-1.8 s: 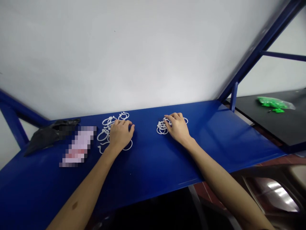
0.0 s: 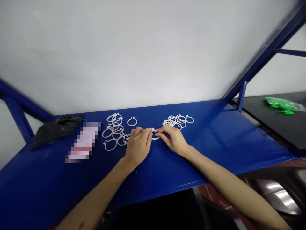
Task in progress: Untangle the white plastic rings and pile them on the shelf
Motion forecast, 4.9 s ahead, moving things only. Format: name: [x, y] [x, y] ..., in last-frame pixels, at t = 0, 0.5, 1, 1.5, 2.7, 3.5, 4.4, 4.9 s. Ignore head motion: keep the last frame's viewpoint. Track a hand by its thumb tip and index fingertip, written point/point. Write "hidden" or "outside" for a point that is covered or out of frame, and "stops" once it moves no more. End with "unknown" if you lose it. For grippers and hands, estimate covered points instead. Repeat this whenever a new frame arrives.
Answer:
left hand: [151, 134]/[153, 131] [152, 137]/[154, 138] [131, 124]/[128, 119] [129, 123]/[131, 119] [150, 135]/[152, 136] [150, 136]/[152, 139] [150, 135]/[153, 133] [139, 128]/[137, 124]
right hand: [157, 134]/[158, 134] [157, 137]/[156, 140] [172, 119]/[170, 118] [167, 122]/[166, 119] [157, 135]/[154, 136] [155, 137]/[153, 139] [156, 136]/[154, 140] [181, 114]/[178, 114]

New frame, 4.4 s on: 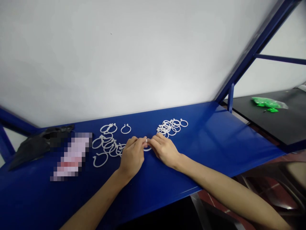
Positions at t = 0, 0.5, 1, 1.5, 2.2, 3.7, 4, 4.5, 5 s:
white plastic ring: [126, 129] [126, 129] [135, 134] [147, 138] [146, 143] hidden hidden hidden hidden
white plastic ring: hidden hidden hidden hidden hidden [131, 139] [134, 139] [144, 146] [148, 139]
white plastic ring: hidden hidden hidden hidden hidden hidden hidden [144, 154] [140, 143]
left hand: [143, 142]/[147, 140] [133, 135]/[130, 131] [135, 137]/[135, 139] [143, 139]/[141, 134] [143, 142]/[147, 138] [130, 136]/[131, 135] [132, 135]/[134, 134] [143, 143]/[143, 138] [142, 145]/[145, 136]
right hand: [150, 144]/[148, 147] [175, 118]/[172, 118] [164, 124]/[162, 121] [152, 137]/[149, 133] [150, 142]/[148, 143] [172, 121]/[173, 116] [161, 127]/[159, 121] [147, 144]/[146, 140] [151, 137]/[148, 135]

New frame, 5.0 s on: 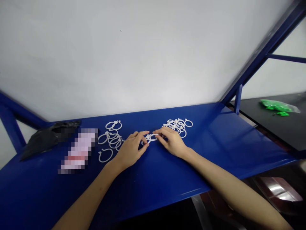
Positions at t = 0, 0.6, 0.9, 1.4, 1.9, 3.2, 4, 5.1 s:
white plastic ring: [153, 137] [155, 137] [153, 137] [149, 142] [152, 140] hidden hidden hidden
white plastic ring: [145, 141] [141, 139] [141, 138] [140, 137] hidden [150, 140] [152, 145] hidden
left hand: [147, 143]/[150, 134] [145, 139]/[145, 135] [147, 138]/[147, 136] [144, 138]/[146, 142] [148, 140]/[148, 141] [146, 136]/[146, 137] [149, 142]/[151, 146] [123, 128]/[124, 128]
right hand: [157, 135]/[153, 134] [157, 134]/[154, 130] [157, 136]/[152, 130] [154, 141]/[152, 144] [155, 141]/[149, 140] [152, 143]/[151, 138] [153, 144]/[152, 144] [176, 119]/[176, 115]

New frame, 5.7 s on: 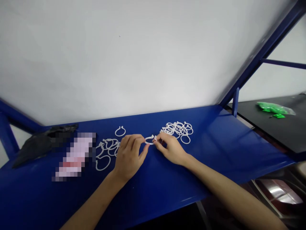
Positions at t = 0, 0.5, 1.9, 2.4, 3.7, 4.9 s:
white plastic ring: [120, 132] [120, 132] [138, 134] [150, 142] hidden hidden
left hand: [146, 144]/[146, 144] [146, 144]/[149, 142] [138, 138]/[140, 140] [148, 144]/[146, 140] [123, 149]/[131, 138] [147, 143]/[145, 137]
right hand: [154, 141]/[154, 144] [154, 144]/[153, 145] [168, 128]/[167, 124] [155, 140]/[153, 138] [175, 123]/[173, 123] [155, 140]/[152, 135]

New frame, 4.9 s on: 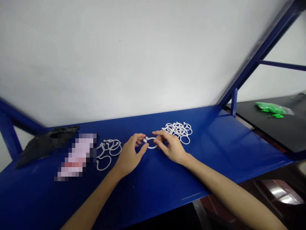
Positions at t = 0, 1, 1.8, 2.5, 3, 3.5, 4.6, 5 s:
white plastic ring: hidden hidden hidden hidden [137, 144] [151, 142] [151, 150] [153, 143]
left hand: [147, 143]/[146, 137] [146, 144]/[148, 146] [113, 143]/[115, 135] [115, 140]/[113, 142] [134, 136]/[138, 137] [146, 142]/[146, 142] [148, 148]/[147, 154] [149, 143]/[148, 146]
right hand: [155, 141]/[152, 136] [153, 145]/[149, 143] [171, 127]/[169, 125] [178, 127]/[176, 128] [161, 137]/[160, 130] [154, 143]/[152, 139] [154, 149]/[152, 152] [154, 142]/[151, 142]

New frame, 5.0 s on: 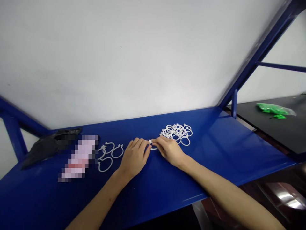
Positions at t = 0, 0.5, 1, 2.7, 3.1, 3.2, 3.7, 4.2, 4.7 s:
white plastic ring: [153, 145] [186, 126] [189, 130] hidden hidden hidden hidden hidden hidden
white plastic ring: [118, 151] [120, 150] [123, 149] [190, 126] hidden hidden hidden hidden hidden
white plastic ring: hidden hidden hidden [109, 148] [116, 147] [125, 143] [151, 146] [153, 147] [149, 151]
white plastic ring: hidden hidden hidden hidden hidden [119, 148] [144, 157] [140, 148] hidden
left hand: [150, 145]/[148, 147] [122, 145]/[124, 141] [124, 143]/[121, 141] [109, 141]/[109, 137] [114, 141]/[119, 138] [121, 139]/[124, 137] [146, 148]/[147, 141] [147, 145]/[149, 145] [144, 145]/[148, 141]
right hand: [154, 144]/[151, 144] [183, 124]/[183, 125] [189, 132]/[189, 129] [189, 123]/[188, 123] [189, 122]/[190, 119] [183, 122]/[184, 118] [153, 145]/[150, 143] [155, 142]/[152, 141] [152, 151]/[152, 154]

